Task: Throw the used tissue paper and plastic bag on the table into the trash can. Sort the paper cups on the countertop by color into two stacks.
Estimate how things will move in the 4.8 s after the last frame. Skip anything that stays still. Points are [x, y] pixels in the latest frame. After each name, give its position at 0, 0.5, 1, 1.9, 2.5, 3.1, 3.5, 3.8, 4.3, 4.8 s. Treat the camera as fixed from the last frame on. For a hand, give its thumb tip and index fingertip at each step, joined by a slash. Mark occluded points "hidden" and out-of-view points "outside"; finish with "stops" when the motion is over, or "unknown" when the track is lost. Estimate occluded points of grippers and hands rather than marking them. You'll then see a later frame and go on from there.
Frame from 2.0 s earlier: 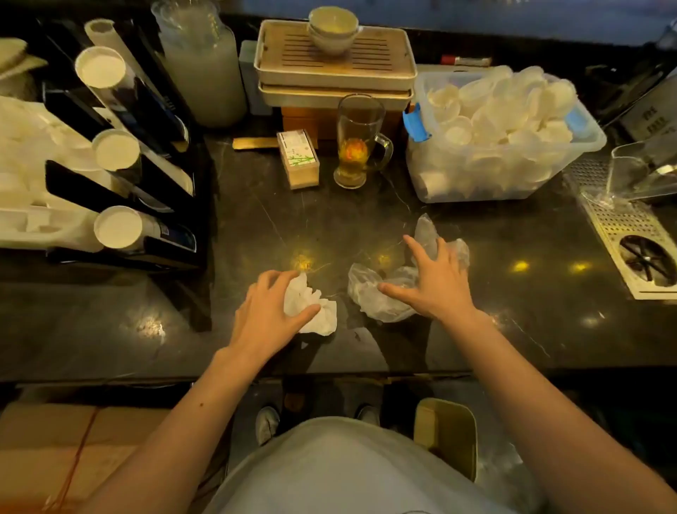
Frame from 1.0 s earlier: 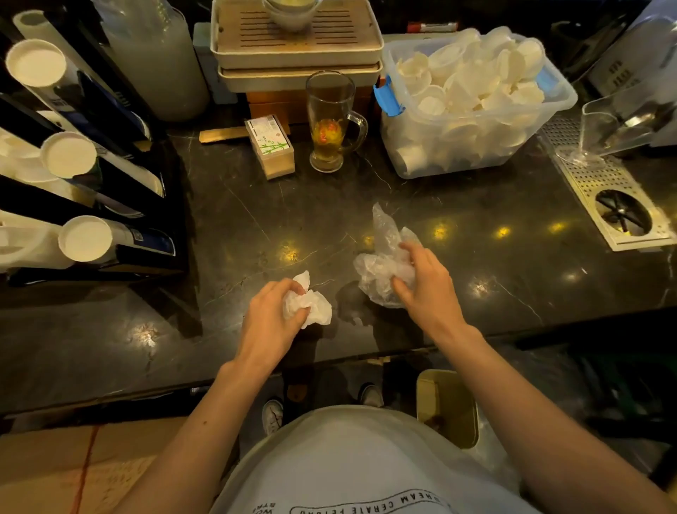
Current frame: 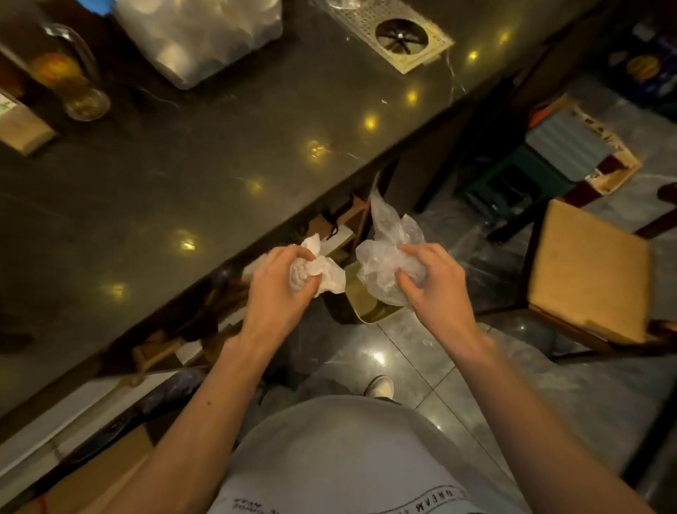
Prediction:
crumpled white tissue: [318, 270] [403, 278] [382, 257] [362, 285] [361, 287] hidden hidden hidden hidden hidden
clear plastic bag: [388, 256] [453, 282] [421, 269] [384, 288] [372, 299] [381, 286] [381, 286] [381, 286] [381, 286] hidden
left hand: [319, 276]/[315, 258] [398, 281]/[394, 264] [383, 265]/[377, 244] [363, 286]/[354, 276] [361, 292]/[359, 278] [378, 286]/[374, 278] [402, 266]/[397, 256] [438, 240]/[431, 228] [626, 218]/[622, 199] outside
right hand: [399, 269]/[399, 246] [460, 295]/[458, 277] [429, 279]/[429, 267] [389, 294]/[385, 286] [379, 302]/[378, 289] [394, 291]/[395, 277] [426, 272]/[428, 258] [464, 249]/[473, 230] [655, 248]/[675, 232] outside

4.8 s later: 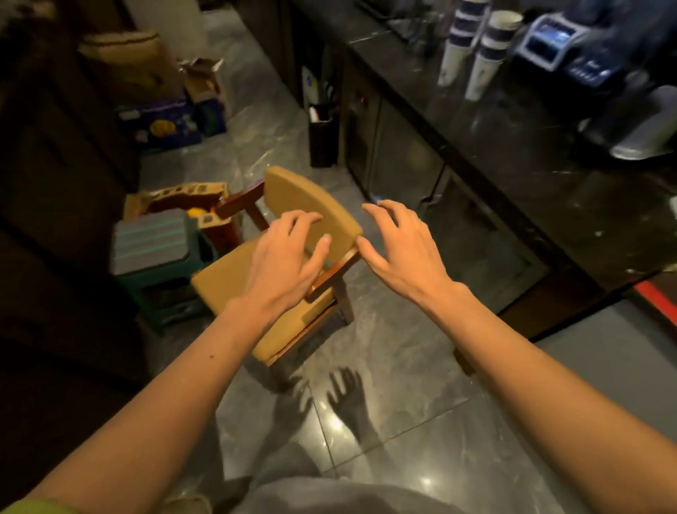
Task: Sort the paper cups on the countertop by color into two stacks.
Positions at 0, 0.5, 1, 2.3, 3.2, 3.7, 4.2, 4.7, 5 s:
nested white paper cups: [505, 22] [505, 22] [505, 22] [502, 2] outside [543, 25] [529, 12] stops
blue paper cup: [499, 36] [499, 36] [499, 36] [499, 36] [499, 36] [499, 36] [499, 36] [501, 25] outside
left hand: [326, 237]/[318, 218] [435, 124]/[430, 115] [473, 58]/[470, 52] [498, 42]/[494, 25] [501, 41]/[494, 34] [500, 43]/[496, 32] [499, 45]/[496, 33] [498, 46]/[496, 33] [496, 50]/[493, 35]
right hand: [362, 239]/[369, 207] [468, 131]/[481, 109] [506, 64]/[518, 50] [495, 23]/[519, 14] outside [542, 66]/[578, 64] [528, 60]/[570, 51] [492, 29]/[520, 18] outside

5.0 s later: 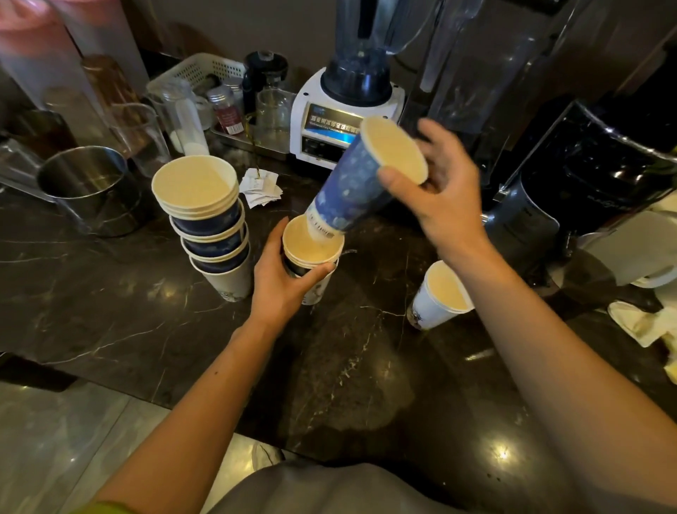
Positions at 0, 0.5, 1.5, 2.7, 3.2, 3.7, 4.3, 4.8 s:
blue paper cup: [362, 179] [392, 261] [374, 274] stops
white paper cup: [312, 246] [312, 246] [316, 245] [472, 265] [451, 295] [433, 303] stops
white paper cup with green mark: hidden hidden hidden [310, 244] [310, 244] [310, 244] [315, 243] [325, 205]
left hand: [331, 267]/[289, 220] [331, 267]/[290, 221] [331, 280]/[299, 234] [328, 280]/[291, 236] [330, 278]/[295, 235] [314, 282]/[284, 238] [330, 279]/[303, 235] [327, 278]/[299, 234]
right hand: [381, 173]/[421, 129] [386, 265]/[414, 220] [314, 271]/[326, 208] [470, 282]/[502, 237] [435, 313]/[468, 254] [291, 278]/[297, 214] [307, 269]/[312, 263] [327, 189]/[334, 195]

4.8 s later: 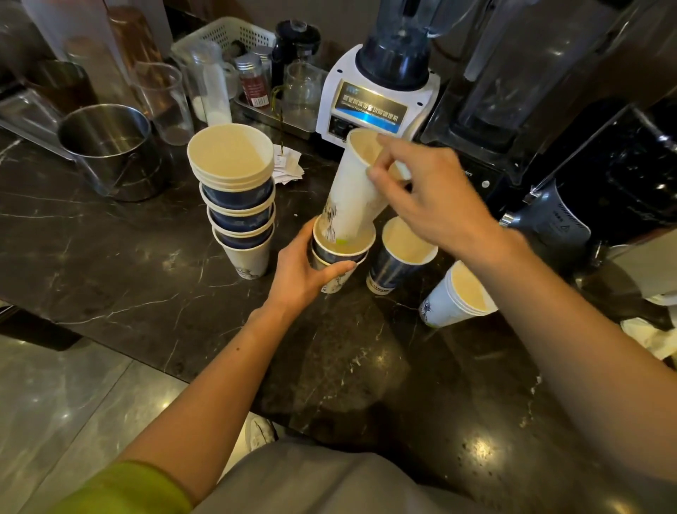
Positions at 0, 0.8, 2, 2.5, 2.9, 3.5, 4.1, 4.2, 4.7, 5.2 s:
white paper cup with green mark: [358, 189] [495, 277] [481, 298] [481, 298] [481, 298] [481, 298] hidden hidden hidden hidden
blue paper cup: [342, 247] [342, 247] [466, 169] [408, 253] [406, 257] [406, 257] [401, 258] [390, 254] [339, 248] [326, 253]
white paper cup with blue mark: [335, 281] [335, 281] [340, 256] [338, 244] [381, 198] [542, 248] [470, 287] [459, 277] [402, 259] [405, 258]
left hand: [352, 264]/[325, 216] [356, 266]/[320, 218] [352, 276]/[322, 227] [353, 264]/[315, 214] [405, 232]/[358, 151] [417, 282]/[380, 211] [406, 282]/[378, 229] [397, 279]/[368, 226] [353, 272]/[311, 223] [268, 245]/[209, 210]
right hand: [370, 172]/[375, 179] [495, 293]/[496, 298] [463, 175]/[503, 118] [400, 273]/[420, 212] [405, 257]/[428, 170] [522, 277]/[563, 225] [449, 316]/[485, 272] [440, 303]/[475, 265] [386, 295]/[420, 244] [301, 209]/[333, 143]

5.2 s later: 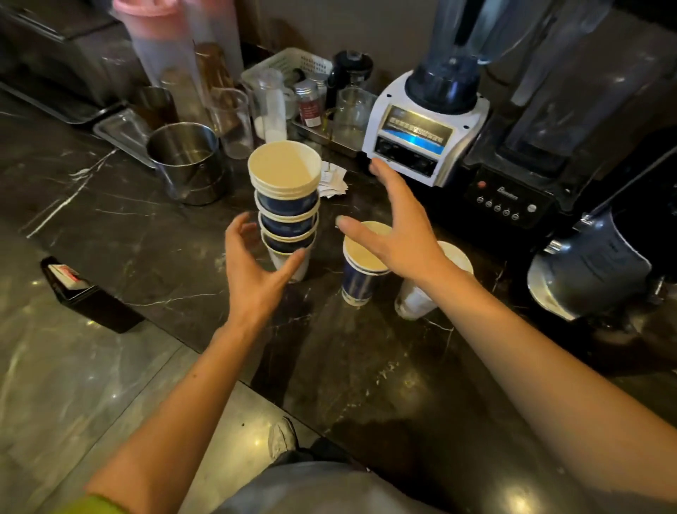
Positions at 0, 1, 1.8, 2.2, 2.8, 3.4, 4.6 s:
nested white paper cups with blue base: [285, 170] [372, 112] [432, 266] [404, 278] stops
blue paper cup: [288, 203] [288, 203] [288, 203] [288, 203] [330, 123] [378, 243] [362, 260]
white paper cup: hidden hidden hidden hidden [288, 200] [288, 200] [274, 182]
left hand: [304, 250]/[256, 215] [294, 205]/[260, 165] [293, 205]/[262, 165] [299, 219]/[271, 176] [297, 230]/[269, 184] [297, 228]/[269, 183] [297, 225]/[271, 183]
right hand: [336, 218]/[370, 160] [411, 91]/[457, 58] [422, 283]/[461, 233] [373, 235]/[414, 173] [329, 123]/[386, 57] [369, 262]/[392, 200] [276, 193]/[286, 194]

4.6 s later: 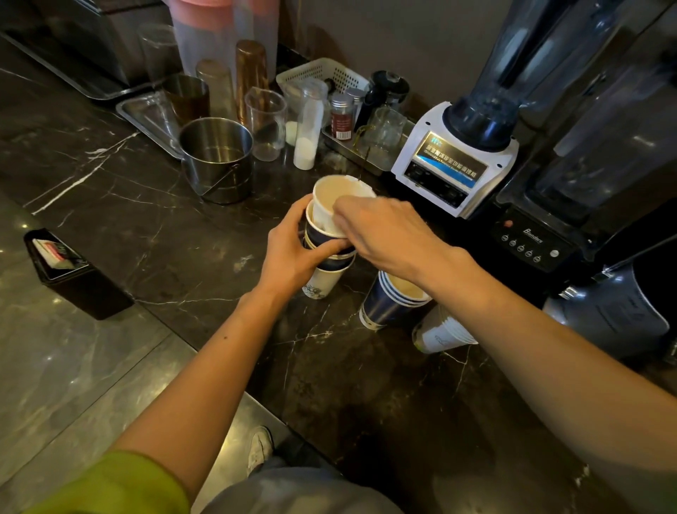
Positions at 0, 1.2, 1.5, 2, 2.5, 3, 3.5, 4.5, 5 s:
white paper cup: [338, 202] [497, 304] [491, 312] [491, 312] [491, 312] [491, 312] [491, 312] [491, 312] hidden
blue paper cup: [323, 237] [323, 237] [323, 237] [353, 212] [481, 241] [418, 280] [424, 291] stops
white paper cup with green mark: hidden hidden hidden hidden [337, 236] [337, 236] [328, 242] [561, 219] [489, 306]
left hand: [344, 245]/[322, 198] [341, 247]/[317, 199] [343, 249]/[317, 198] [345, 266]/[319, 214] [344, 264]/[318, 213] [345, 271]/[315, 215] [343, 273]/[321, 226] [343, 279]/[323, 228] [347, 281]/[328, 229]
right hand: [338, 213]/[343, 215] [495, 322]/[488, 319] [428, 262]/[434, 225] [333, 224]/[366, 162] [471, 244]/[505, 182] [400, 300]/[424, 228] [327, 269]/[329, 235] [618, 232]/[616, 221] [484, 326]/[483, 327]

